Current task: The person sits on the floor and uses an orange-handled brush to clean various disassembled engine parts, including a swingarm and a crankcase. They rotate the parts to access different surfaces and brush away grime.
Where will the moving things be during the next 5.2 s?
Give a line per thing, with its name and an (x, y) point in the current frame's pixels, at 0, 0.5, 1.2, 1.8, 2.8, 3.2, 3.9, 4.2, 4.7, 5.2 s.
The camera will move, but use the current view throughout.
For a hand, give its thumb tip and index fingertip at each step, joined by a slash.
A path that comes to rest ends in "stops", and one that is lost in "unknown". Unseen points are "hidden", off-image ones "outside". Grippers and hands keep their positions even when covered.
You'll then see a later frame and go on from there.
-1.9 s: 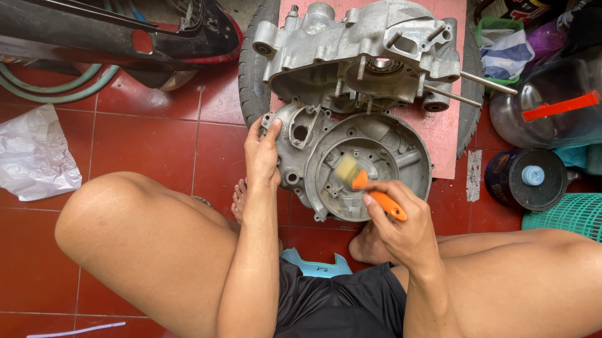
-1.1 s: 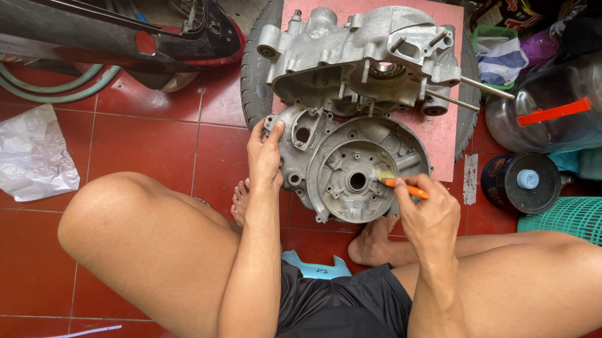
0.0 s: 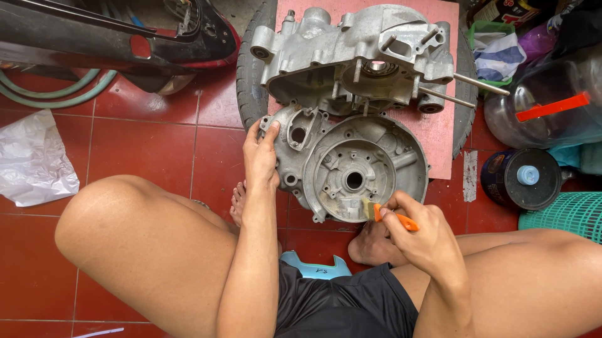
orange-handled brush: (388, 216) (386, 214) (343, 187) (354, 191) (378, 171) (362, 184) (381, 175) (356, 179) (386, 171) (401, 176)
right hand: (390, 215)/(391, 223) (382, 211)/(384, 212) (355, 187)/(353, 184) (340, 191)/(341, 187) (368, 172)/(366, 167) (351, 187)/(349, 181) (367, 177)/(365, 172) (346, 182)/(341, 176) (379, 173)/(374, 170) (392, 177)/(387, 173)

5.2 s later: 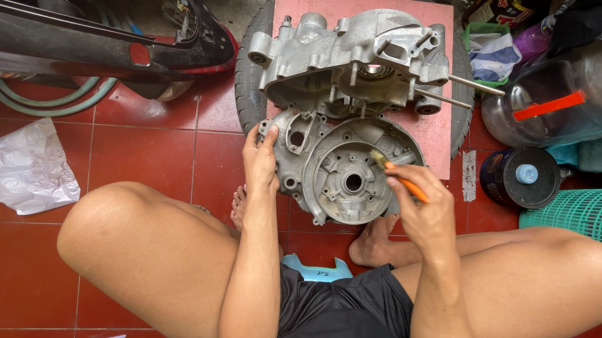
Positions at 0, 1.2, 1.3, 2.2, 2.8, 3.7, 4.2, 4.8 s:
orange-handled brush: (399, 177) (383, 176) (369, 173) (362, 193) (396, 202) (360, 198) (375, 200) (360, 176)
right hand: (390, 178)/(385, 173) (377, 179)/(371, 173) (361, 176)/(355, 170) (355, 197)/(354, 193) (390, 198)/(392, 198) (353, 201)/(349, 196) (366, 197)/(364, 195) (355, 181)/(350, 173)

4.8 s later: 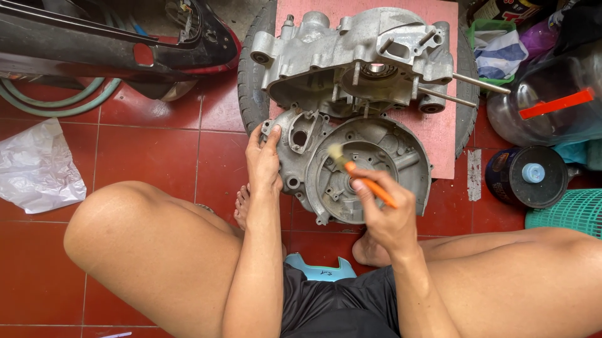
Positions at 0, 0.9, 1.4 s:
orange-handled brush: (361, 177) (351, 186) (379, 142)
right hand: (356, 181)/(351, 173) (342, 186)/(334, 186) (374, 142)/(375, 136)

